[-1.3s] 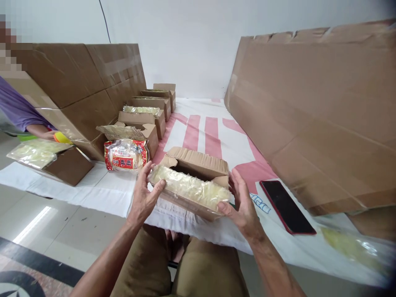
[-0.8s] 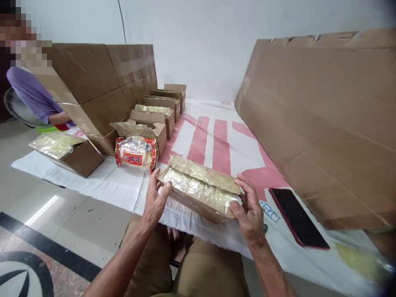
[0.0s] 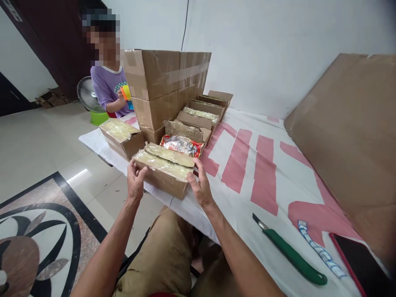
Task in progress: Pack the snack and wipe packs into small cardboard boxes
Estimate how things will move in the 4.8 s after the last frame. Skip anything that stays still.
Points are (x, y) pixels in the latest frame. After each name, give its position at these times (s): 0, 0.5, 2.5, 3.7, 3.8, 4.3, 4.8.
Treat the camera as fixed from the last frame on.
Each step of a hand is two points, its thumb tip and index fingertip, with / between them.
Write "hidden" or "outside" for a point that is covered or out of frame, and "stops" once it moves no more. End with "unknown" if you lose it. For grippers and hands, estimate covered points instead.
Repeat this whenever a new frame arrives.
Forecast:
small taped cardboard box: (165, 169) (164, 169) hidden (188, 143) stops
small taped cardboard box: (122, 137) (122, 137) (122, 137) (122, 137) (122, 137) (126, 139) (142, 161)
red and clear snack pack: (181, 147) (181, 147) hidden (195, 125) stops
left hand: (146, 166)/(136, 157) (170, 191)/(148, 176) unknown
right hand: (190, 173)/(194, 157) (198, 183)/(201, 172) (196, 190)/(196, 175) (201, 186)/(201, 177) (201, 184)/(200, 177) (142, 161)/(143, 148) (159, 179)/(164, 162)

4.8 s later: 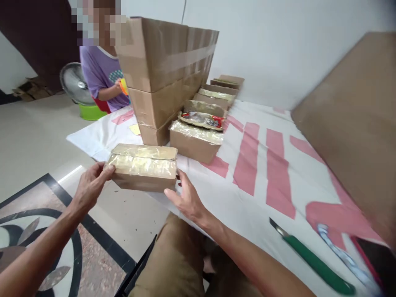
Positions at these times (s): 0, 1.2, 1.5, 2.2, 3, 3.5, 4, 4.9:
small taped cardboard box: (144, 167) (245, 209) (247, 211) (236, 210) (243, 210) (245, 210) (243, 209) (261, 221)
green utility knife: (311, 257) (327, 257) (338, 239) (241, 193) (270, 203) (280, 213) hidden hidden
left hand: (115, 165)/(114, 168) (213, 191)/(218, 175) (212, 194)/(218, 176) (212, 196)/(219, 177) (211, 195)/(217, 177) (210, 196)/(216, 177) (209, 194)/(213, 173) (221, 208)/(207, 197)
right hand: (167, 190)/(170, 167) (345, 280)/(329, 259) (350, 257)/(326, 234) (251, 200)/(251, 199) (290, 216)/(288, 217) (300, 224)/(300, 227) unknown

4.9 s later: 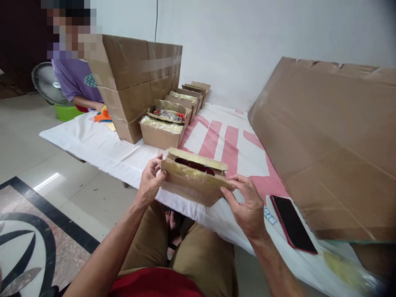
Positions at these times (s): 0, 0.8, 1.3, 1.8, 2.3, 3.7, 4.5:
red snack pack with black lettering: (197, 167) (197, 167) (197, 167) (186, 170) (187, 166) (207, 189) (226, 174)
left hand: (167, 169)/(162, 166) (175, 181)/(186, 180) (176, 188)/(186, 184) (171, 185)/(177, 175) (171, 185)/(177, 175) (178, 195)/(175, 167) (170, 187)/(149, 134)
right hand: (223, 186)/(222, 184) (203, 187)/(198, 181) (204, 170)/(201, 164) (195, 175)/(198, 174) (197, 163)/(196, 166) (226, 205)/(229, 179) (234, 188)/(244, 169)

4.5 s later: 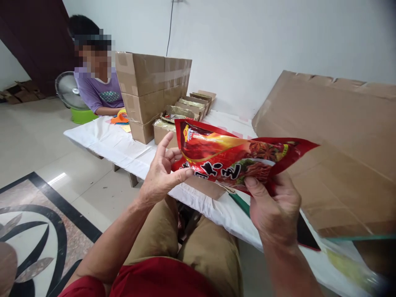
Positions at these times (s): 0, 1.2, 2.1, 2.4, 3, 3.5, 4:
red snack pack with black lettering: (238, 161) (155, 149) (166, 146) (166, 146) (165, 144) stops
left hand: (195, 168)/(173, 131) (146, 149)/(139, 137) (163, 161)/(161, 152) (171, 157)/(163, 143) (172, 154)/(164, 140) (184, 156)/(192, 148) (181, 154)/(190, 146)
right hand: (244, 173)/(252, 159) (163, 164)/(171, 155) (168, 198)/(166, 184) (184, 202)/(179, 193) stops

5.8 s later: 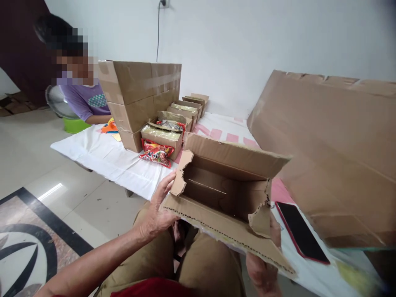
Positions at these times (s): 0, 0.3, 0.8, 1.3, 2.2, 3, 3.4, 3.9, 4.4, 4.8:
small taped cardboard box: (224, 198) (194, 181) (145, 162) (141, 155) (147, 156) (152, 149) (153, 148) (149, 148) stops
small taped cardboard box: hidden hidden hidden hidden (108, 139) (108, 139) (108, 139) (108, 139) (106, 141) (82, 167)
left hand: (183, 208)/(175, 174) (157, 194)/(156, 176) (116, 172)/(117, 168) (119, 160)/(115, 153) (150, 176)/(131, 163) (156, 166)/(139, 154) (156, 165)/(140, 154) (98, 152)/(86, 141) (85, 136)/(84, 138) (58, 169)/(59, 172)
right hand: (242, 229)/(257, 208) (215, 209)/(222, 191) (165, 188)/(174, 168) (161, 183)/(168, 164) (168, 189)/(170, 175) (167, 191)/(169, 176) (168, 188)/(169, 176) (156, 186)/(152, 181) (110, 166)/(116, 148) (106, 196)/(111, 172)

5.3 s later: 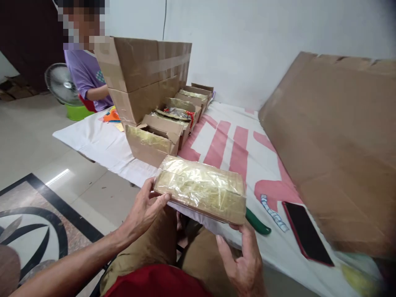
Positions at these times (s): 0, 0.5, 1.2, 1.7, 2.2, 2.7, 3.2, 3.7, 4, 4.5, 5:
small taped cardboard box: (201, 190) (214, 188) (215, 188) (215, 188) (208, 188) (211, 188) (214, 188) (214, 188) (213, 187) (214, 189) (213, 193)
green utility knife: (256, 222) (252, 220) (269, 215) (254, 193) (214, 175) (214, 175) (237, 182) (294, 193) (260, 210) (255, 221) hidden
left hand: (169, 193)/(165, 180) (179, 188)/(174, 177) (184, 180)/(181, 170) (189, 174)/(193, 162) (187, 178)/(192, 163) (186, 177)/(191, 163) (186, 177)/(190, 164) (184, 176)/(189, 164) (185, 173)/(187, 160) (189, 179)/(183, 169) (184, 186)/(177, 189)
right hand: (222, 233)/(231, 212) (250, 221)/(248, 210) (277, 223)/(269, 215) (254, 195)/(248, 191) (213, 174)/(211, 173) (218, 176)/(221, 181) (237, 181)/(250, 189) (295, 191)/(289, 190) (257, 209)/(253, 203) (254, 204)/(251, 195) (260, 228)/(247, 218)

